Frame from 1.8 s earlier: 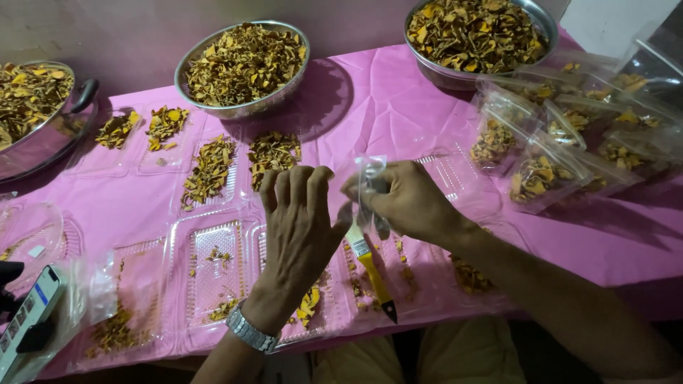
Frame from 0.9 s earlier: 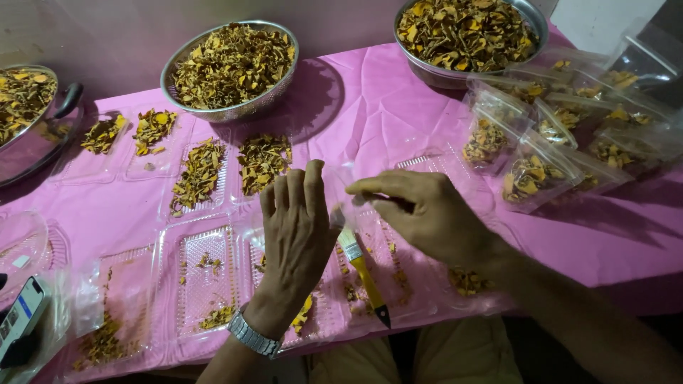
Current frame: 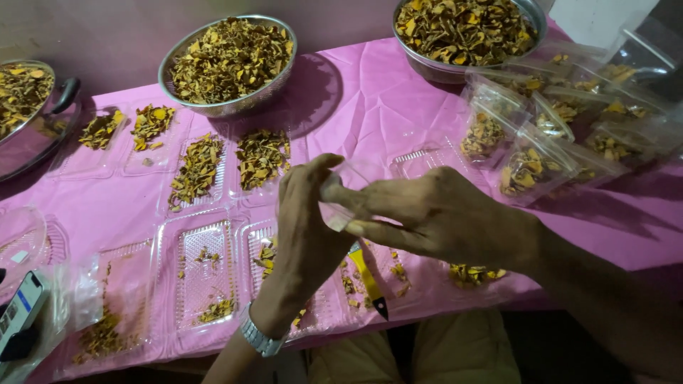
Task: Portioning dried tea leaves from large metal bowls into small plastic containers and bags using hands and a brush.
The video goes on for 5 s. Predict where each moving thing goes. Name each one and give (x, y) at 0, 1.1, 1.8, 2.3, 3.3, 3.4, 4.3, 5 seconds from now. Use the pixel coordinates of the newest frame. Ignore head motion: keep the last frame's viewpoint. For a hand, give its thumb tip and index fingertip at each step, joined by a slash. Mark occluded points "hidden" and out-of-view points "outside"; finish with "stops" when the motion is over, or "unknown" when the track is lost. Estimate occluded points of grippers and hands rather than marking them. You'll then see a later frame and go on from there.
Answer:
small clear zip bag: (341, 199) (375, 212) (371, 212) (379, 211) (418, 220) (418, 218) (423, 217) (423, 211)
left hand: (368, 207)/(334, 162) (397, 236)/(368, 181) (395, 233)/(367, 184) (397, 233)/(373, 184) (436, 245)/(409, 198) (428, 241)/(411, 196) (437, 246)/(422, 194) (453, 237)/(429, 193)
right hand: (355, 235)/(325, 194) (466, 265)/(425, 249) (453, 267)/(425, 235) (450, 248)/(436, 222) (456, 219)/(436, 192) (463, 217)/(438, 197) (447, 218)/(439, 196) (465, 201)/(453, 183)

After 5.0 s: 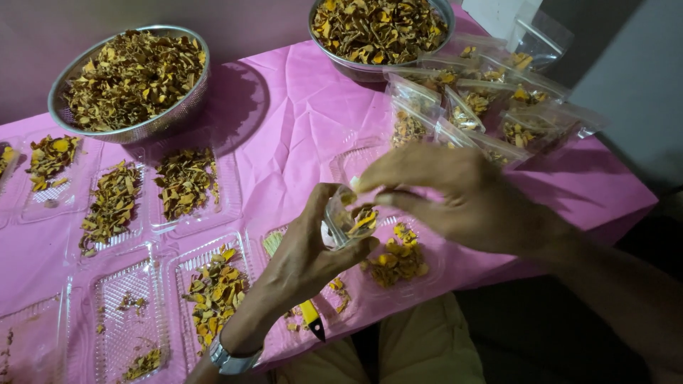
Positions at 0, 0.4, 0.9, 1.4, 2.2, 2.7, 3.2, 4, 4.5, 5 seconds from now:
small clear zip bag: (348, 220) (325, 219) (320, 217) (321, 217) (337, 226) (341, 220) (309, 230) (311, 232) (327, 235) (333, 243)
left hand: (376, 244)/(354, 199) (356, 236)/(335, 192) (351, 234)/(328, 192) (349, 238)/(318, 188) (352, 251)/(336, 196) (369, 236)/(340, 202) (344, 251)/(319, 207) (344, 250)/(319, 211) (354, 256)/(329, 212) (362, 261)/(337, 211)
right hand: (378, 208)/(363, 192) (422, 275)/(387, 231) (399, 261)/(373, 253) (394, 260)/(388, 256) (368, 205)/(355, 196) (349, 203)/(332, 192) (438, 247)/(383, 228) (414, 252)/(407, 254) (399, 211)/(391, 204) (348, 242)/(322, 219)

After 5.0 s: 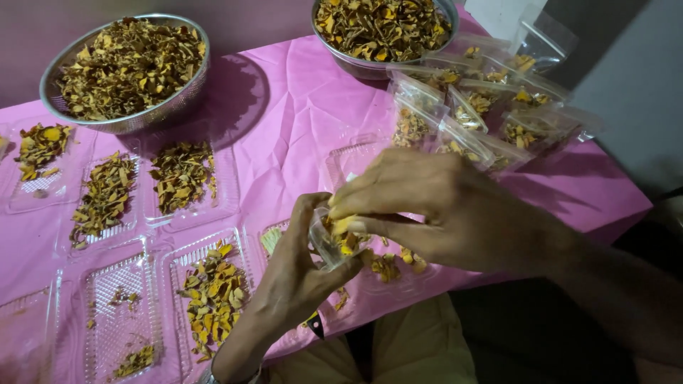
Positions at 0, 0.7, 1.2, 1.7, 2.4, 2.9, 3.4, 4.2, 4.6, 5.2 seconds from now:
small clear zip bag: (337, 238) (320, 246) (292, 253) (301, 246) (333, 241) (325, 237) (316, 234) (320, 238) (336, 242) (307, 242)
left hand: (367, 257)/(341, 206) (348, 270)/(323, 212) (325, 273)/(292, 222) (332, 267)/(298, 214) (366, 257)/(340, 209) (356, 255)/(330, 206) (346, 252)/(316, 207) (351, 253)/(321, 209) (367, 262)/(337, 210) (339, 262)/(307, 210)
right hand: (357, 237)/(331, 212) (407, 240)/(380, 206) (378, 276)/(363, 264) (379, 259)/(384, 262) (321, 209)/(319, 211) (375, 202)/(365, 189) (418, 255)/(409, 242) (407, 234)/(412, 238) (357, 230)/(345, 218) (431, 238)/(425, 236)

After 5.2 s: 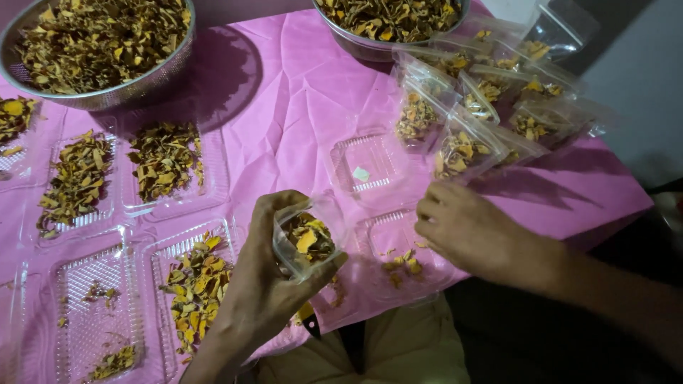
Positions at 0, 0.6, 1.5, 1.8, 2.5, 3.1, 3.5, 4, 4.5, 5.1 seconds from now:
small clear zip bag: (307, 239) (310, 242) (319, 237) (323, 238) (332, 242) (310, 242) (318, 242) (338, 248) (286, 259) (294, 258)
left hand: (342, 261)/(307, 204) (343, 260)/(309, 210) (353, 259)/(320, 207) (357, 261)/(323, 207) (367, 262)/(339, 210) (345, 262)/(310, 210) (352, 262)/(320, 214) (373, 265)/(341, 208) (326, 279)/(290, 226) (329, 279)/(294, 226)
right hand: (432, 234)/(425, 231) (403, 260)/(396, 250) (397, 265)/(407, 261) (405, 246)/(404, 242) (355, 240)/(339, 226) (403, 252)/(411, 255) (402, 236)/(402, 234) (359, 256)/(330, 234) (385, 272)/(371, 256) (385, 272)/(391, 270)

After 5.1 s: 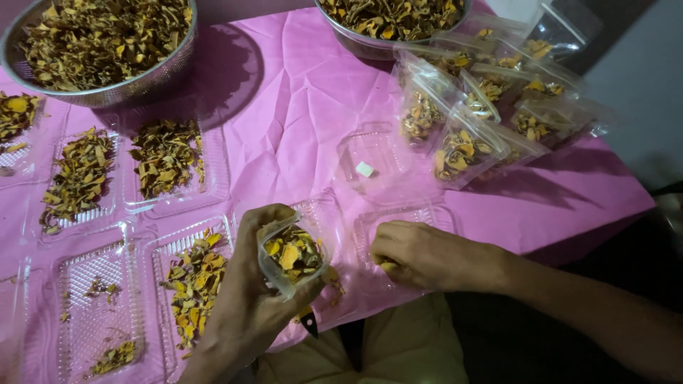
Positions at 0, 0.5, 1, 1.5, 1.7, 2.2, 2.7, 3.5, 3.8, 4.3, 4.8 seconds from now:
small clear zip bag: (293, 254) (316, 256) (298, 255) (270, 262) (270, 260) (304, 267) (283, 271) (258, 271) (290, 272) (285, 269) (279, 257)
left hand: (327, 275)/(294, 222) (353, 281)/(324, 222) (330, 286)/(302, 219) (309, 282)/(272, 223) (310, 280)/(273, 224) (340, 294)/(313, 233) (326, 305)/(295, 231) (293, 303)/(266, 235) (327, 297)/(300, 237) (322, 300)/(316, 230) (309, 302)/(329, 256)
right hand: (384, 269)/(390, 268) (364, 238)/(356, 236) (374, 233)/(362, 220) (397, 263)/(402, 257) (399, 254)/(408, 256) (352, 235)/(350, 226) (360, 222)/(343, 201) (382, 233)/(383, 232) (297, 281)/(279, 252) (310, 336)/(307, 301) (299, 257)/(269, 251)

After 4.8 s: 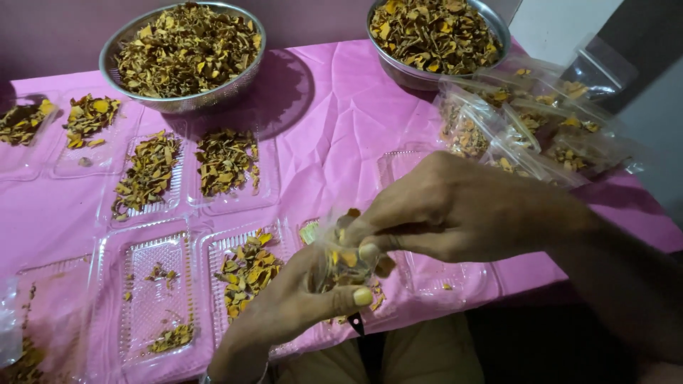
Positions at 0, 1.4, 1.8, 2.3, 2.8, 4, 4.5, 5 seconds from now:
small clear zip bag: (347, 254) (351, 234) (364, 231) (351, 237) (356, 235) (409, 363) (625, 252) (590, 198)
left hand: (372, 297)/(383, 261) (346, 228)/(367, 229) (363, 224)/(385, 214) (369, 258)/(371, 235) (369, 270)/(359, 241) (377, 376)/(385, 366) (287, 284)/(301, 278) (301, 284)/(290, 303)
right hand: (372, 253)/(343, 246) (391, 244)/(360, 229) (401, 257)/(385, 257) (388, 235)/(389, 238) (385, 220)/(384, 218) (471, 348)/(458, 343) outside (645, 199)/(668, 181)

